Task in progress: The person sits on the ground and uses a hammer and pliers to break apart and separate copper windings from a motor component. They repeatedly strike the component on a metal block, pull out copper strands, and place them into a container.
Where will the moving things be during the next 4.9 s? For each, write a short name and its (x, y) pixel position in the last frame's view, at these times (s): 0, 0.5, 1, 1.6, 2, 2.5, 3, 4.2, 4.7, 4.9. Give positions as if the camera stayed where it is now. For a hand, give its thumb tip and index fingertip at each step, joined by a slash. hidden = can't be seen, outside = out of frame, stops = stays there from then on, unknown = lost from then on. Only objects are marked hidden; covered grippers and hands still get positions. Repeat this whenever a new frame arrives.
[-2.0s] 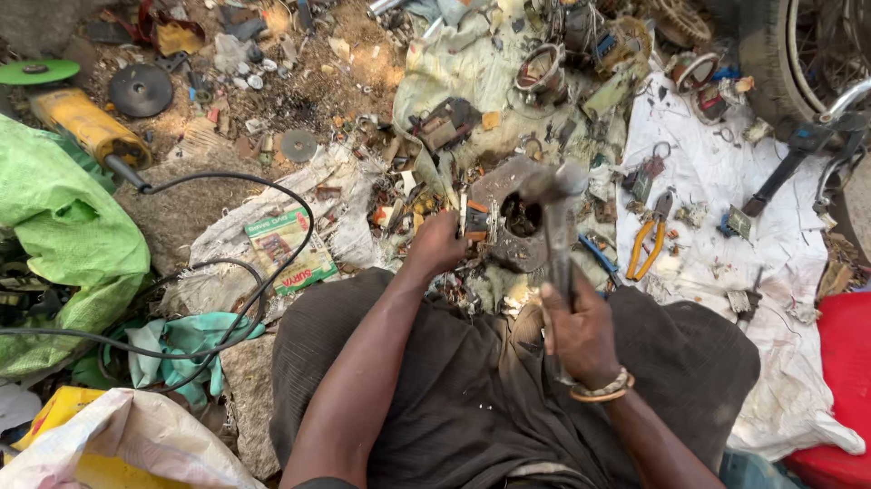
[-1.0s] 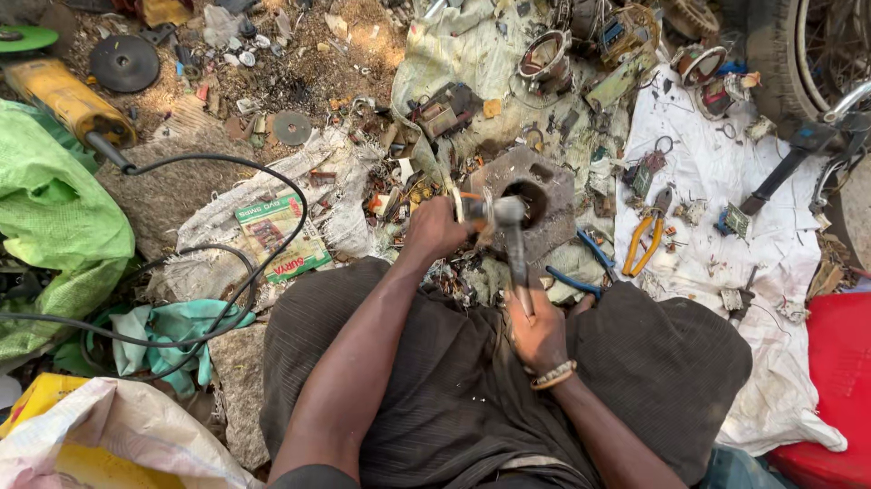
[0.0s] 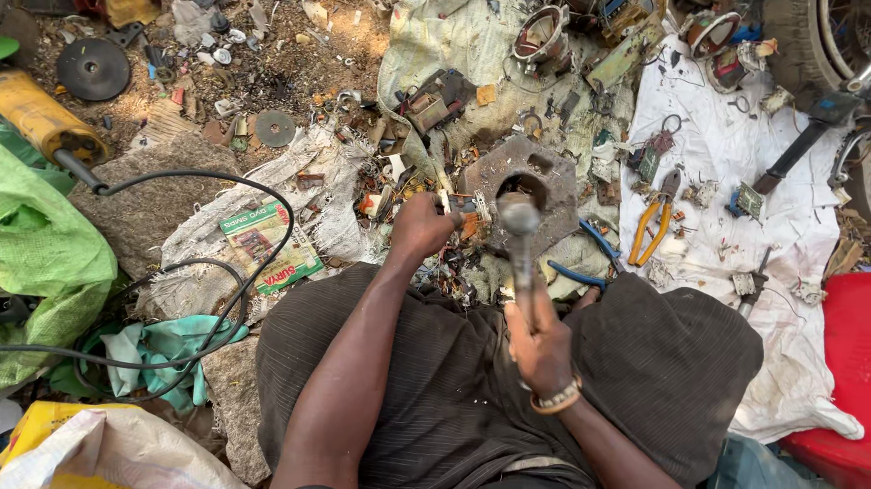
metal-handled hammer: (523, 261) (518, 273) (515, 268) (543, 297) (535, 302) stops
white plastic motor component with copper windings: (460, 209) (462, 210) (464, 208) (451, 209) (455, 202) (472, 204) (472, 216) (473, 224) (473, 215) (467, 218)
blue-handled pliers: (592, 262) (592, 262) (592, 262) (592, 262) (572, 247) (691, 197) (603, 226) (539, 249) (585, 218) (612, 221)
left hand: (460, 226)/(448, 224) (462, 231)/(445, 225) (468, 234)/(447, 226) (461, 219)/(429, 200) (469, 218)/(444, 168) (485, 234)/(461, 165) (483, 248)/(456, 177) (484, 250)/(460, 193) (471, 244)/(453, 190) (463, 245)/(457, 185)
right hand: (513, 310)/(533, 272) (508, 318)/(527, 279) (508, 316)/(527, 279) (517, 329)/(528, 300) (555, 280)/(578, 228) (638, 235)/(695, 185) (634, 229)/(678, 176) (568, 263)/(543, 225) (640, 231)/(644, 184) (672, 235)/(678, 188)

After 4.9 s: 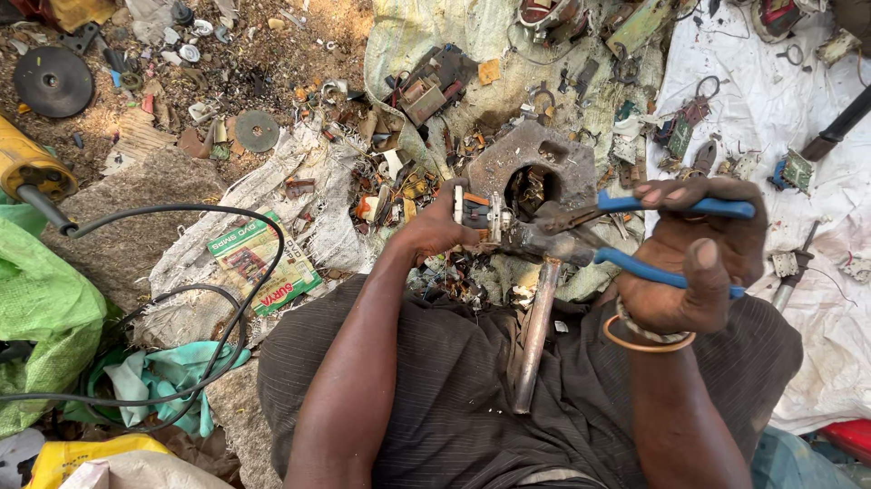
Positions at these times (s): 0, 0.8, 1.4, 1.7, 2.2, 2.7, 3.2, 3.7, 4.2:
metal-handled hammer: (543, 306) (543, 306) (543, 306) (543, 306) (572, 272) (863, 262) (587, 235) (555, 241) (564, 248)
white plastic motor component with copper windings: (478, 215) (440, 189) (467, 179) (491, 167) (498, 198) (493, 205) (495, 201) (496, 194) (506, 203)
blue-handled pliers: (629, 235) (659, 252) stops
left hand: (475, 244)/(465, 180) (453, 207)/(417, 154) (463, 207)/(450, 155) (493, 199)/(458, 133) (493, 230)/(477, 153) (487, 246)/(469, 170) (493, 246)/(473, 171) stops
right hand: (696, 252)/(703, 195) (514, 234)/(521, 212) (366, 160)/(321, 16) (508, 248)/(516, 222) (558, 279)/(560, 253) (730, 298)/(801, 264) (567, 275)/(581, 266) (551, 275)/(556, 265) (566, 260)/(572, 252)

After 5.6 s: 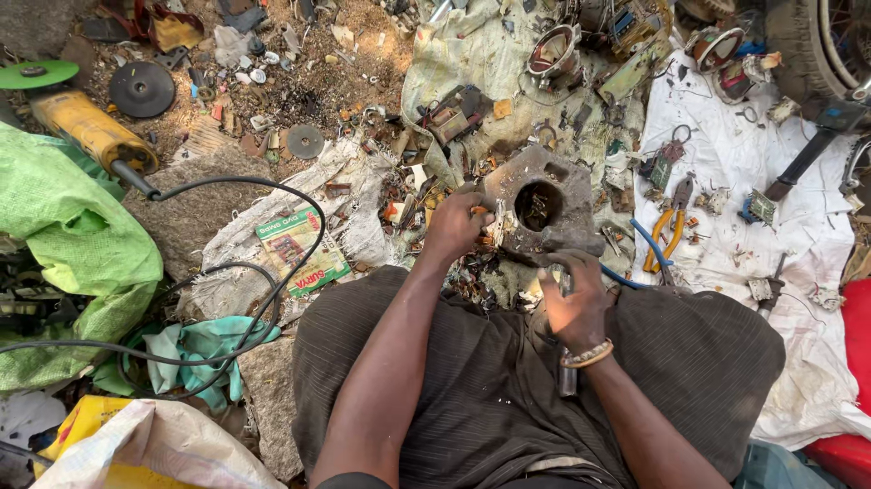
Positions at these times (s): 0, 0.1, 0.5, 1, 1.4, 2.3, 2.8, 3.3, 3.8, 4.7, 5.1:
metal-handled hammer: (565, 292) (561, 348) (561, 348) (561, 348) (561, 348) (561, 348) (622, 267) (529, 260) (534, 252) (593, 288) (593, 288)
left hand: (490, 221)/(492, 207) (491, 219)/(492, 210) (498, 213)/(492, 193) (480, 225)/(478, 189) (466, 237)/(461, 194) (488, 234)/(481, 215) (462, 233)/(469, 226) (466, 225)/(467, 215) (463, 235)/(472, 224) (488, 236)/(475, 221) (479, 218)/(464, 228)
right hand: (541, 272)/(555, 252) (519, 251)/(530, 233) (541, 214)/(548, 201) (477, 258)/(513, 199) (545, 260)/(554, 242) (553, 265)/(592, 227) (600, 288)/(595, 286) (523, 281)/(539, 247) (536, 282)/(547, 254) (517, 267)/(529, 240) (527, 236)/(523, 229)

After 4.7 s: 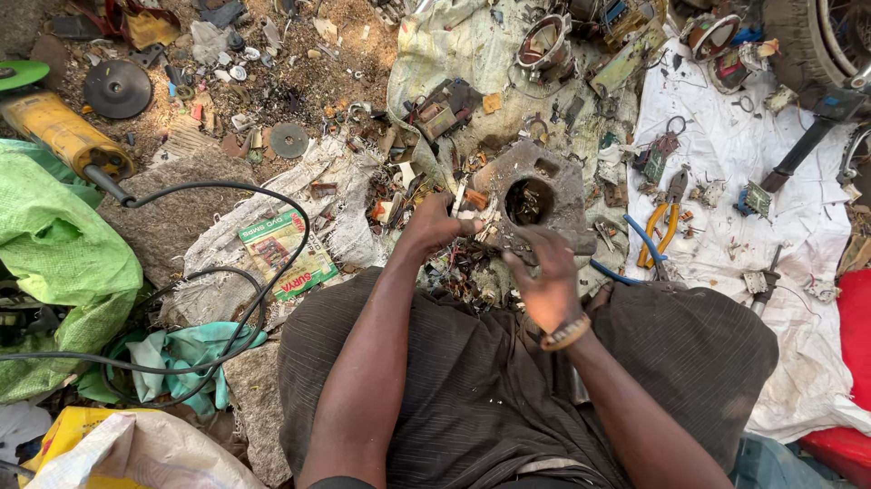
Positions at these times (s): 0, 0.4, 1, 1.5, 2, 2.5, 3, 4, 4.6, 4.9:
white plastic motor component with copper windings: (474, 211) (476, 218) (472, 212) (478, 217) (486, 220) (491, 224) (487, 223) (472, 199) (476, 218) (477, 220)
left hand: (480, 230)/(468, 215) (472, 212)/(457, 222) (463, 227)/(464, 211) (463, 226)/(459, 217) (490, 225)/(489, 195) (484, 207)/(478, 202) (478, 205)/(475, 206) (469, 196)/(460, 184) (477, 205)/(455, 192) (477, 209)/(470, 189)
right hand: (509, 260)/(521, 234) (518, 229)/(514, 222) (473, 212)/(470, 200) (495, 201)/(494, 191) (501, 211)/(502, 207) (502, 206)/(506, 200) (500, 198)/(498, 188) (552, 205)/(536, 205) (490, 224)/(497, 187) (544, 268)/(551, 250)

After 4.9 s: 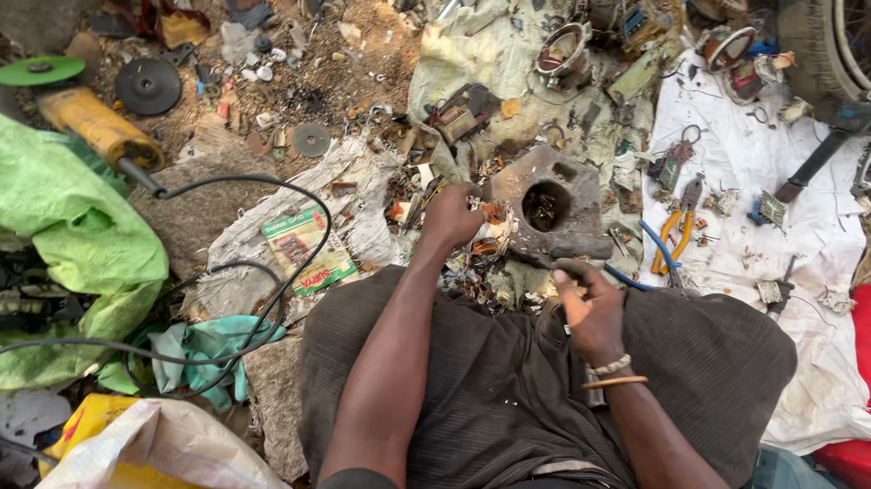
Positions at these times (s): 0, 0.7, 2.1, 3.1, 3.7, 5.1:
white plastic motor component with copper windings: (489, 227) (535, 229) (531, 230) (533, 228) (524, 229) (516, 220)
left hand: (488, 216)/(482, 196) (521, 237)/(516, 216) (525, 223)/(521, 222) (532, 215)/(522, 208) (519, 206)/(519, 207) (506, 198)/(507, 187)
right hand: (554, 275)/(561, 257) (518, 242)/(554, 215) (536, 221)/(543, 213) (544, 213)/(547, 207) (523, 217)/(532, 200) (511, 246)/(532, 208)

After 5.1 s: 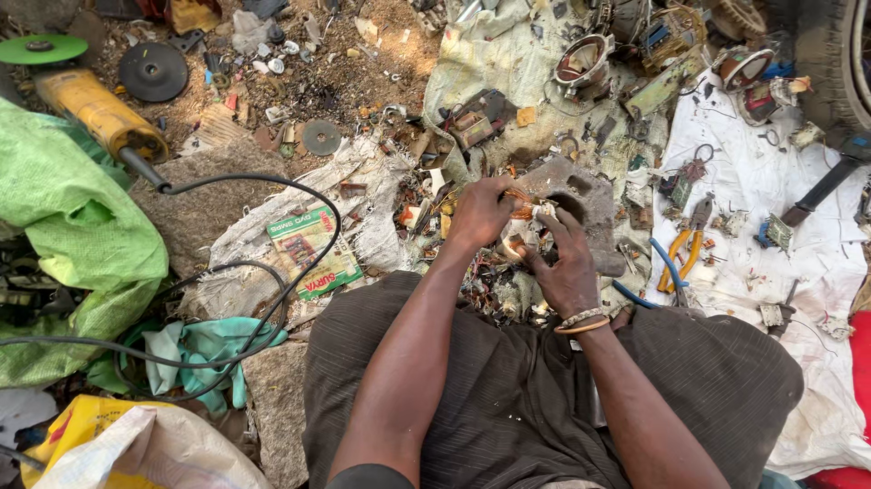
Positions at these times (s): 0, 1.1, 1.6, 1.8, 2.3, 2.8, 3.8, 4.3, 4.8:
white plastic motor component with copper windings: (527, 227) (530, 227) (520, 236) (539, 226) (549, 213) (557, 214) (563, 219) (540, 214) (524, 204)
left hand: (517, 203)/(517, 192) (517, 208)/(526, 189) (517, 211)/(509, 189) (527, 207)/(520, 198) (563, 249)/(528, 171) (564, 239)/(541, 178) (551, 210)/(537, 211) (529, 201)/(517, 207) (509, 187)/(496, 196)
right hand: (520, 253)/(544, 215) (523, 241)/(539, 212) (523, 250)/(539, 213) (552, 240)/(558, 208) (573, 230)/(562, 215) (563, 238)/(572, 224) (564, 224)/(566, 222) (540, 221)/(544, 217) (526, 206)/(529, 206)

